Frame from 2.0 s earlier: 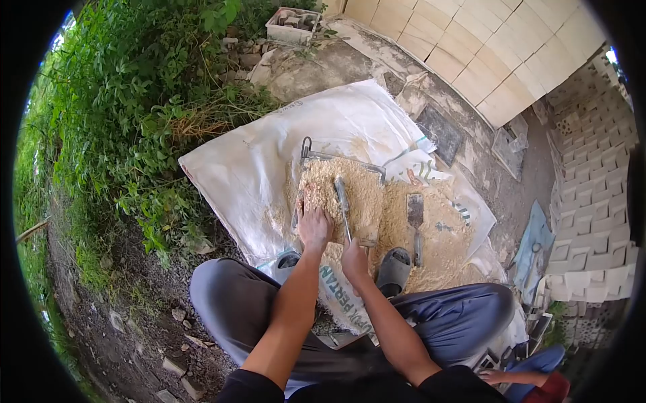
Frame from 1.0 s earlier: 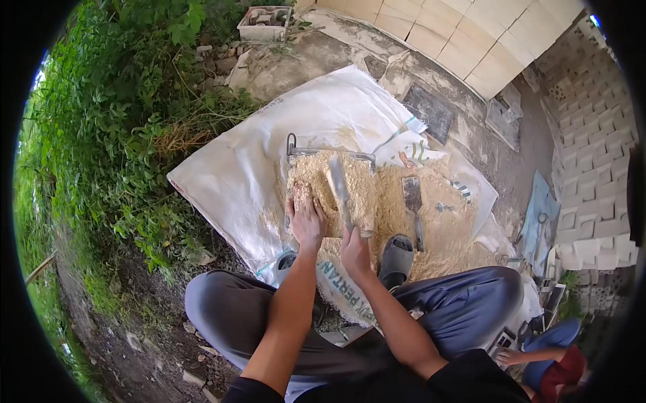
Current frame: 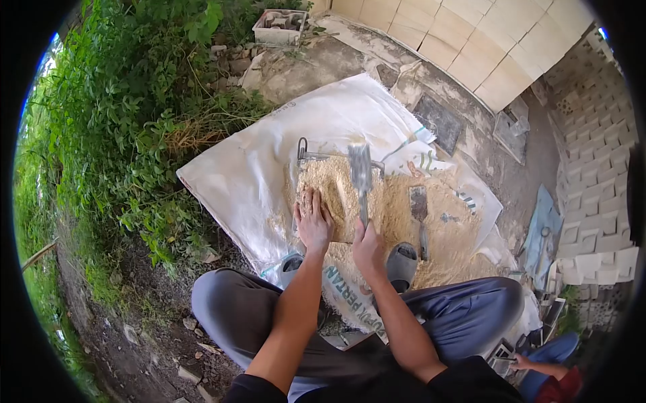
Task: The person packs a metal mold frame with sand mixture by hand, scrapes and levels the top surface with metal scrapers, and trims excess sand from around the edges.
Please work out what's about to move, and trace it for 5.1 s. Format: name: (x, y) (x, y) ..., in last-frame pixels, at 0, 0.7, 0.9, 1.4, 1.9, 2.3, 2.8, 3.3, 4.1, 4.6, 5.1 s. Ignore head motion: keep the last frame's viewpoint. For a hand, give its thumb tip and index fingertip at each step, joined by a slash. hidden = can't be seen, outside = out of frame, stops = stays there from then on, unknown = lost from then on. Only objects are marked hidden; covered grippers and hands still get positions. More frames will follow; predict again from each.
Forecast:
long-handled flat metal scraper: (362, 185) (343, 207) (347, 199) (330, 225) (338, 221) (334, 224) (334, 230) (335, 228) (361, 228) (368, 230) (365, 233)
left hand: (323, 207)/(315, 189) (321, 208)/(315, 190) (296, 206)/(286, 197) (281, 207)/(290, 205) (282, 207)/(293, 206) (281, 208)/(296, 203) (278, 212)/(292, 203) (276, 214)/(289, 206) (274, 212)/(281, 212) stops
right hand: (359, 221)/(360, 233) (347, 240)/(351, 248) (353, 233)/(354, 241) (339, 257)/(342, 263) (363, 235)/(370, 233) (358, 237)/(365, 234) (358, 237)/(368, 232) (359, 236)/(368, 233) (385, 234)/(392, 233) (391, 234)/(398, 231) (387, 240)/(397, 237)

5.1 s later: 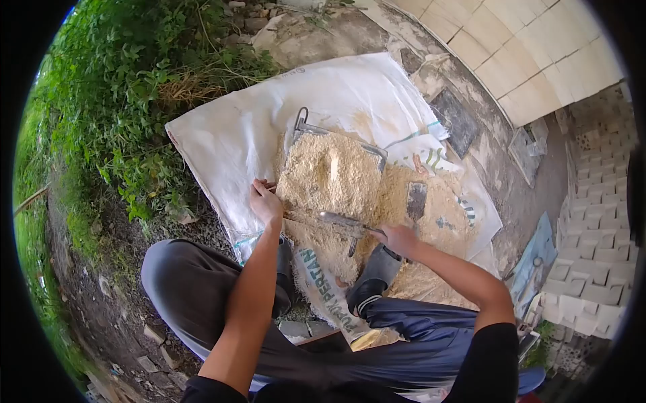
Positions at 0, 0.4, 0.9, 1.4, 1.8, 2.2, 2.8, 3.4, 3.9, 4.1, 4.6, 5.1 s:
long-handled flat metal scraper: (351, 224) (342, 222) (345, 222) (344, 221) (332, 216) (327, 207) (313, 203) (328, 216) (346, 220) (347, 210) (351, 215) (350, 225)
right hand: (374, 236)/(385, 234) (367, 235)/(379, 234) (367, 235)/(378, 234) (367, 233)/(379, 231) (356, 231)/(369, 231) (352, 229)/(367, 230) (338, 224)/(352, 224) (351, 230)/(365, 229) (370, 235)/(384, 234) (373, 229)/(385, 230) (375, 232)/(385, 234) (375, 235)/(386, 234)

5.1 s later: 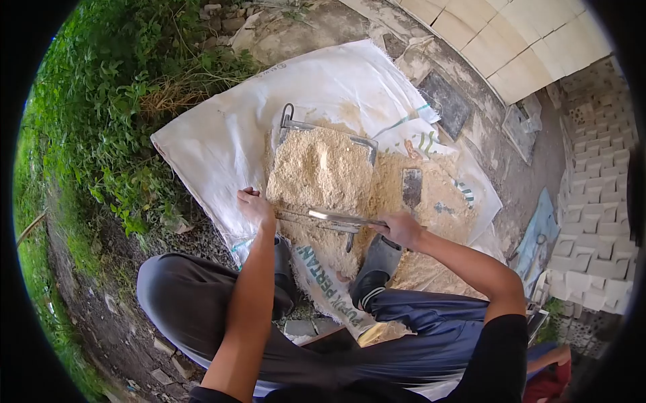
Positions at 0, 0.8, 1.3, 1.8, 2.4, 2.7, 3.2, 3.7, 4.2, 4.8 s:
long-handled flat metal scraper: (344, 219) (357, 203) (438, 192) (415, 182) (408, 186) (419, 175) (358, 201) stops
left hand: (238, 191)/(252, 190) (242, 186)/(250, 186) (334, 212)/(325, 172) (349, 203)/(351, 162) (363, 198)/(363, 175) (357, 190)/(361, 165) (338, 195)/(340, 167) (338, 190)/(341, 162) (340, 191)/(342, 164) (341, 190)/(339, 170)
right hand: (371, 228)/(383, 225) (388, 215)/(403, 215) (420, 221)/(407, 243) (404, 208)/(396, 222) (398, 204)/(393, 223) (398, 211)/(394, 227) (350, 237)/(353, 242) (348, 238)/(349, 247) stops

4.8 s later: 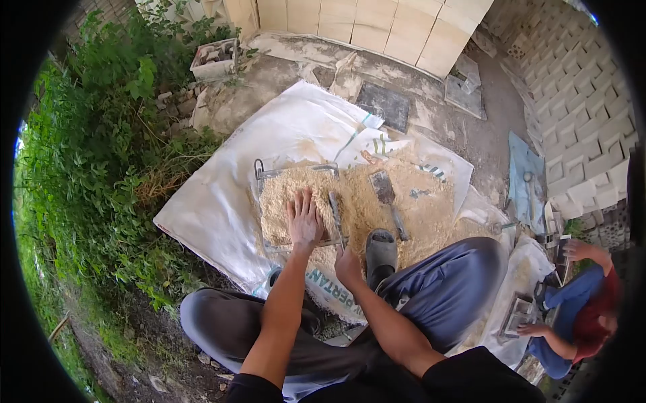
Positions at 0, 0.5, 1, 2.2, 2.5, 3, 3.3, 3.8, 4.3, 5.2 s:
long-handled flat metal scraper: (336, 217) (337, 219) (335, 222) (344, 202) (338, 224) (335, 200) (351, 178) (356, 166) (353, 167) (343, 181)
left hand: (319, 211)/(312, 196) (317, 214)/(310, 196) (317, 209)/(309, 190) (304, 204)/(292, 187) (302, 194)/(288, 179) (306, 201)/(299, 183) unknown
right hand: (339, 244)/(344, 252) (338, 249)/(343, 256) (337, 252)/(342, 256) (340, 230)/(344, 237) (336, 249)/(340, 258) (335, 227)/(338, 236) (342, 210)/(344, 216) (342, 204)/(346, 212) (342, 203)/(343, 213) (340, 210)/(342, 219)

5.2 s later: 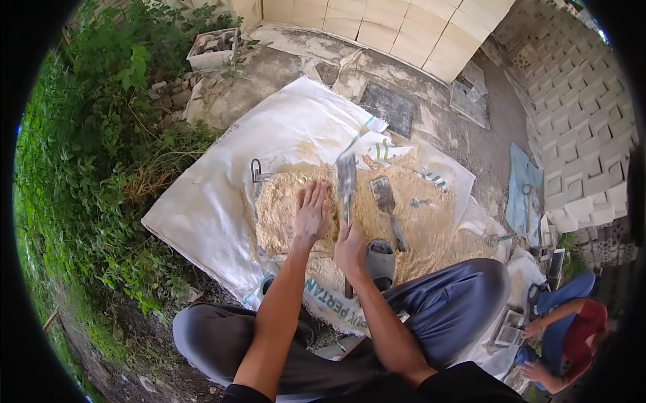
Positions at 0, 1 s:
left hand: (326, 203)/(323, 184) (304, 204)/(299, 185)

